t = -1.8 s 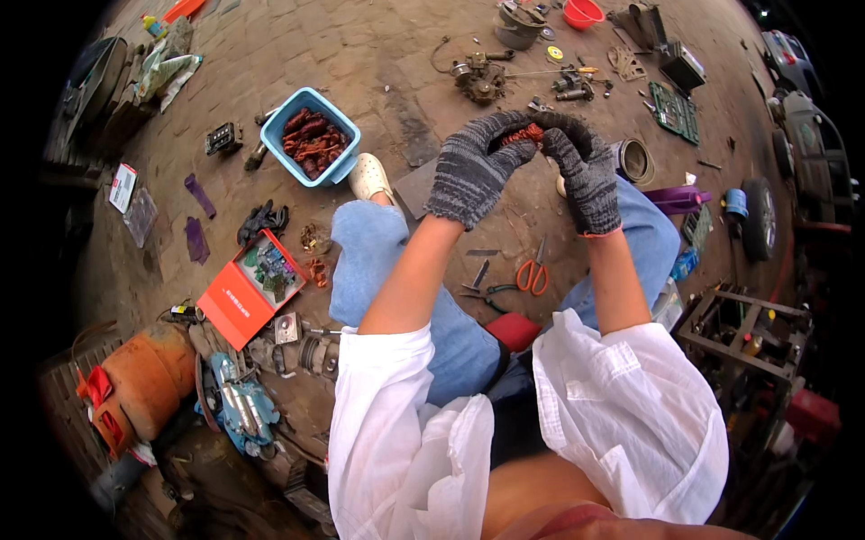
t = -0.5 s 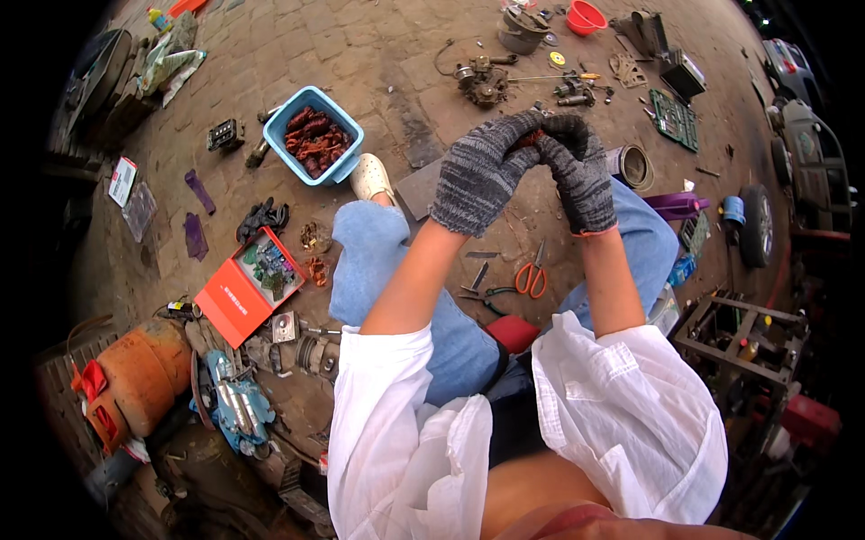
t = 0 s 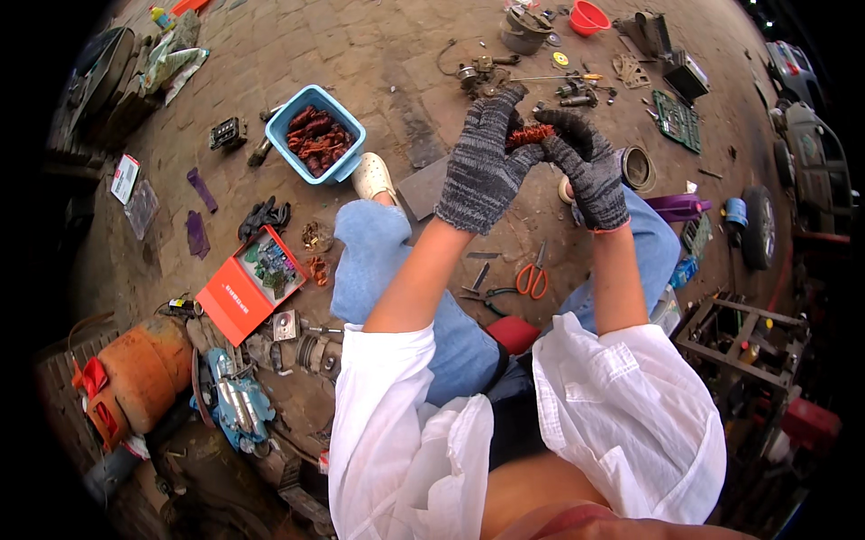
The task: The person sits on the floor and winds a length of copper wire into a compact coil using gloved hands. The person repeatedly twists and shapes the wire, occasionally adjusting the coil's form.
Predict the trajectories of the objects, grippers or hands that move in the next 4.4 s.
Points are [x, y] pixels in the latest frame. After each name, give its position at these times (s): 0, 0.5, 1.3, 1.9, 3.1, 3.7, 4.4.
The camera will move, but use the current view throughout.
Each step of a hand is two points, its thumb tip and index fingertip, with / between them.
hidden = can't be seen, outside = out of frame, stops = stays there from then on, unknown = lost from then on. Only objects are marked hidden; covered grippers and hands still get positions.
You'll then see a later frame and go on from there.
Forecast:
copper wire coil: [530, 135] [534, 139] [540, 130] [532, 129] [540, 135] [487, 107] [484, 98]
left hand: [536, 151]/[521, 95] [540, 153]/[530, 111] [531, 148]/[534, 118] [530, 148]/[527, 121] [541, 152]/[535, 123] [498, 101]/[480, 74] [486, 123]/[478, 96]
right hand: [549, 143]/[543, 117] [553, 147]/[552, 123] [552, 139]/[538, 118] [539, 139]/[539, 114] [577, 143]/[552, 122] [540, 213]/[533, 212] [503, 225]/[509, 229]

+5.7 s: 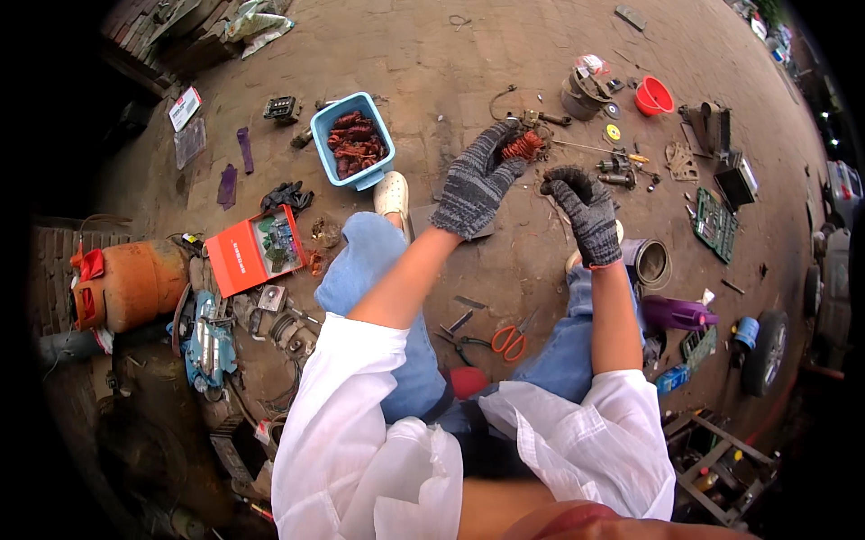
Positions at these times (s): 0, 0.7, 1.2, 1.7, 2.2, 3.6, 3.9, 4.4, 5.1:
copper wire coil: [523, 146] [531, 166] [507, 187] [511, 192] [501, 180] [509, 189] [514, 195] [508, 186] [506, 186]
left hand: [521, 167]/[512, 131] [535, 178]/[529, 154] [512, 173]/[519, 160] [526, 182]/[533, 173] [525, 183]/[526, 181] [516, 180]/[529, 173] [527, 192]/[536, 181] [531, 190]/[531, 188] [510, 187]/[525, 164]
right hand: [557, 188]/[553, 176] [550, 188]/[553, 177] [563, 188]/[553, 181] [548, 204]/[528, 206] [530, 216]/[524, 209] [564, 189]/[527, 192] [561, 191]/[521, 207] [528, 215]/[528, 199] [546, 207]/[533, 214]

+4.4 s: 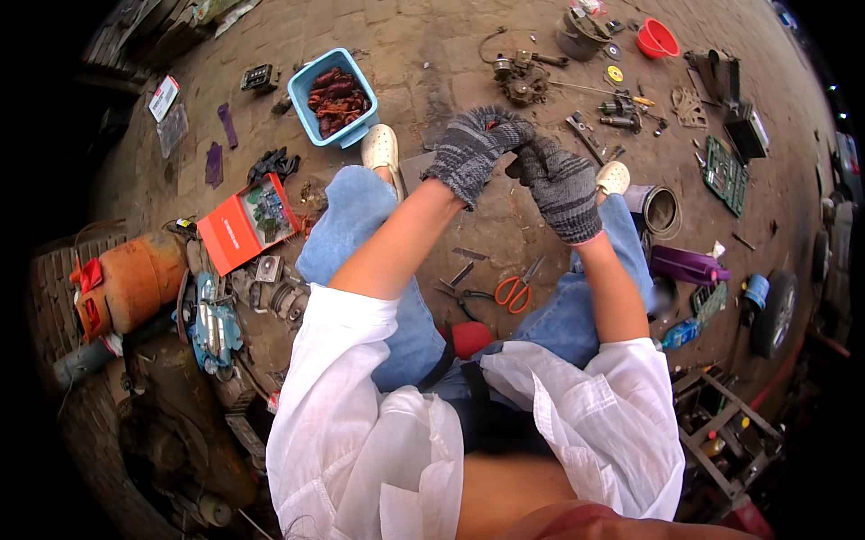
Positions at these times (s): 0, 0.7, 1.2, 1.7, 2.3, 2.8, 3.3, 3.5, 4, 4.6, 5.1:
copper wire coil: [493, 128] [491, 128] [501, 138] [496, 132] [491, 127] [498, 121] [508, 111] [512, 115] [510, 117] [512, 115] [493, 100]
left hand: [520, 130]/[520, 128] [496, 129]/[511, 103] [504, 138]/[529, 119] [499, 126]/[510, 121] [474, 94]/[498, 100] [501, 125]/[508, 108] [526, 130]/[515, 96] [534, 134]/[514, 103] [517, 130]/[520, 97] [519, 127]/[511, 103] [500, 100]/[493, 92]
right hand: [517, 158]/[516, 141] [538, 149]/[523, 157] [543, 149]/[512, 159] [517, 163]/[517, 147] [534, 143]/[521, 142] [528, 137]/[509, 141] [537, 134]/[519, 136] [541, 136]/[524, 137] [547, 130]/[530, 133] [526, 152]/[515, 151] [531, 153]/[520, 131]

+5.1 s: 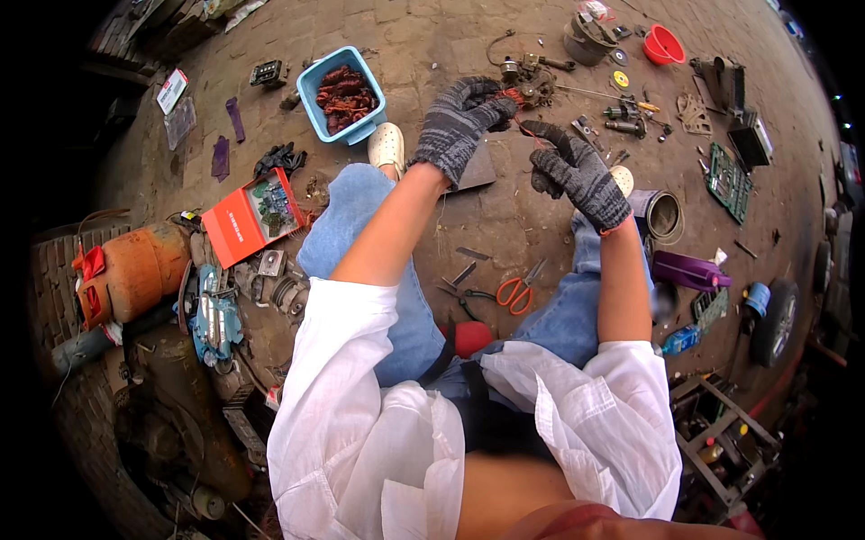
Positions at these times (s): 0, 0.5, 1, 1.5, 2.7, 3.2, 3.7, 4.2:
copper wire coil: [503, 100] [493, 91] [533, 137] [519, 145] [530, 119] [522, 118] [515, 123] [519, 130]
left hand: [509, 99]/[503, 92] [487, 89]/[484, 81] [522, 138]/[529, 122] [536, 154]/[525, 139] [525, 122]/[523, 112] [514, 125]/[518, 111] [502, 106]/[514, 103] [511, 128]/[522, 122]
right hand: [539, 153]/[528, 131] [548, 145]/[537, 141] [563, 133]/[557, 133] [548, 142]/[547, 132] [558, 134]/[548, 132] [544, 137]/[532, 139] stops

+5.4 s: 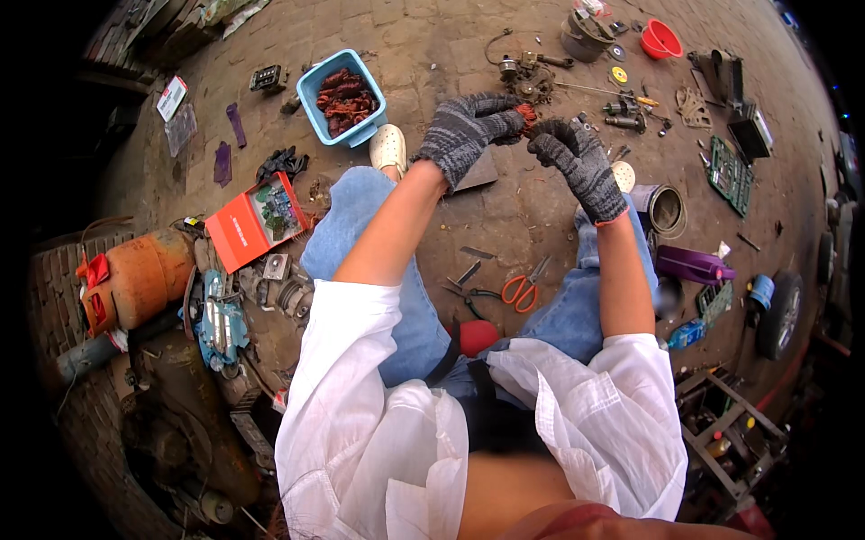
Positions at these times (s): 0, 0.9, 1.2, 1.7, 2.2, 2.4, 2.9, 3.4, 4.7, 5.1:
copper wire coil: [524, 117] [521, 133] [523, 128] [526, 143] [508, 100] [526, 103] [537, 109] [520, 121] [545, 111] [544, 124]
left hand: [520, 120]/[517, 110] [517, 144]/[520, 130] [518, 131]/[521, 123] [515, 140]/[525, 134] [504, 115]/[502, 93] [521, 127]/[523, 106] [532, 128]/[528, 103] [539, 138]/[544, 116] [549, 132]/[545, 99] [546, 143]/[553, 107]
right hand: [544, 137]/[533, 138] [526, 153]/[527, 144] [537, 148]/[532, 144] [545, 143]/[548, 131] [546, 132]/[554, 114] [532, 130]/[543, 107] [543, 126]/[536, 104] [549, 130]/[535, 115] [558, 116]/[549, 103] [568, 120]/[550, 110]

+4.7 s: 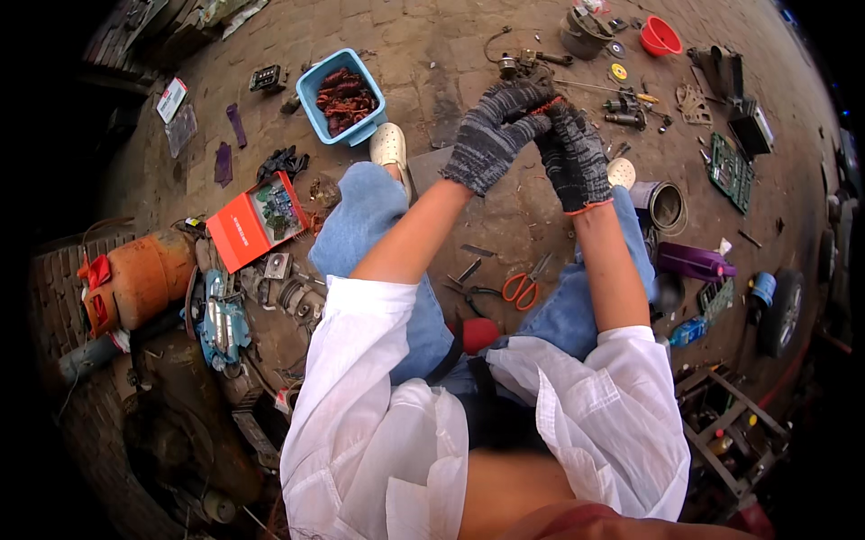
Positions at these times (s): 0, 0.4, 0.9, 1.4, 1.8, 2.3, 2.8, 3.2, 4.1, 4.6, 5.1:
copper wire coil: [545, 108] [544, 121] [542, 119] [532, 114] [527, 113] [509, 114] [479, 88] [455, 69] [487, 74] [511, 92] [530, 100]
left hand: [549, 129]/[545, 96] [546, 139]/[553, 104] [532, 135]/[539, 103] [538, 146]/[525, 86] [522, 139]/[518, 98] [521, 129]/[513, 95] [488, 97]/[489, 75] [446, 86]/[447, 71] [482, 85]/[483, 76] [487, 85]/[499, 73] [531, 124]/[519, 88]
right hand: [558, 112]/[549, 100] [567, 116]/[550, 106] [563, 122]/[544, 118] [556, 117]/[542, 105] [547, 118]/[533, 104] [532, 113]/[521, 98] [553, 115]/[543, 106] [512, 212]/[530, 208] [574, 179]/[563, 171] [596, 125]/[587, 114] [559, 130]/[555, 119]

